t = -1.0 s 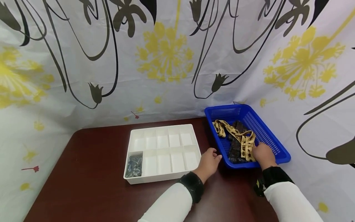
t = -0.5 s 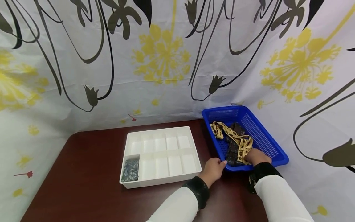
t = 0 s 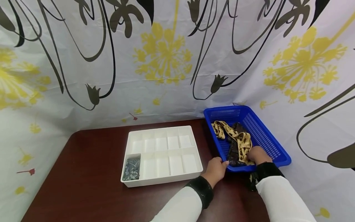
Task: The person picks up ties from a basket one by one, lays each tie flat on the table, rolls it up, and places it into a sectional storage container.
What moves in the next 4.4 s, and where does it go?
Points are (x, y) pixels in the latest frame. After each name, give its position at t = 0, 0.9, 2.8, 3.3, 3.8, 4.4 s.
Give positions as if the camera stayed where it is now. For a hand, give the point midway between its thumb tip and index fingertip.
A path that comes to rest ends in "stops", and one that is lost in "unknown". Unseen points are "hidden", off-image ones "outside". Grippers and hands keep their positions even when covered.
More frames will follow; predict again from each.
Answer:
yellow patterned tie: (239, 139) (251, 132) (221, 152) (208, 185) (194, 195) (189, 195)
left hand: (229, 165) (229, 165) (164, 157) (147, 198) (130, 209) (130, 204)
right hand: (252, 158) (262, 117) (279, 133) (270, 182) (241, 192) (244, 196)

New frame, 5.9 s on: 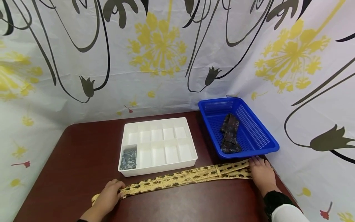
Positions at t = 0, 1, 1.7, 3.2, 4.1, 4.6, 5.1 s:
yellow patterned tie: (183, 178) (184, 178) (183, 176) (187, 177) (191, 176) (194, 176) (197, 176)
left hand: (125, 194) (98, 199) (100, 194) (102, 190) (102, 193) (103, 190) (110, 188)
right hand: (254, 165) (231, 172) (244, 171) (198, 177) (144, 187) (135, 188) (126, 194)

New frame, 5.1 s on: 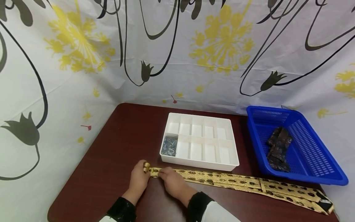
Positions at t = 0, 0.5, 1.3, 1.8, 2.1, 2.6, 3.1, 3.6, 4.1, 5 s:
yellow patterned tie: (233, 183) (236, 182) (233, 182) (236, 183) (238, 182) (240, 183) (239, 183) (240, 183) (241, 183) (244, 185)
left hand: (149, 168) (156, 172) (157, 175) (166, 172) (173, 173) (174, 177) (171, 175) (172, 173) (177, 173) (183, 175)
right hand: (162, 177) (163, 168) (166, 171) (169, 172) (174, 174) (174, 173) (175, 171) (174, 173) (176, 175) (183, 175)

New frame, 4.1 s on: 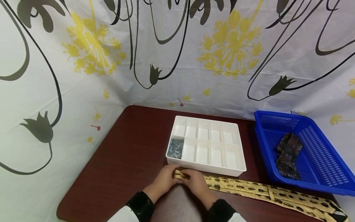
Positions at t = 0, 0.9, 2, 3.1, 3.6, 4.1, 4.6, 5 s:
left hand: (182, 176) (189, 178) (186, 179) (189, 182) stops
right hand: (182, 177) (189, 178) (189, 181) stops

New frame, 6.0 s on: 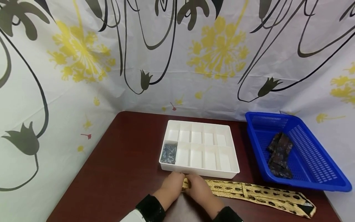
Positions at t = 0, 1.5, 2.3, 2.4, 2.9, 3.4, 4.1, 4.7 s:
yellow patterned tie: (239, 191) (235, 190) (235, 191) (234, 191) (231, 191) stops

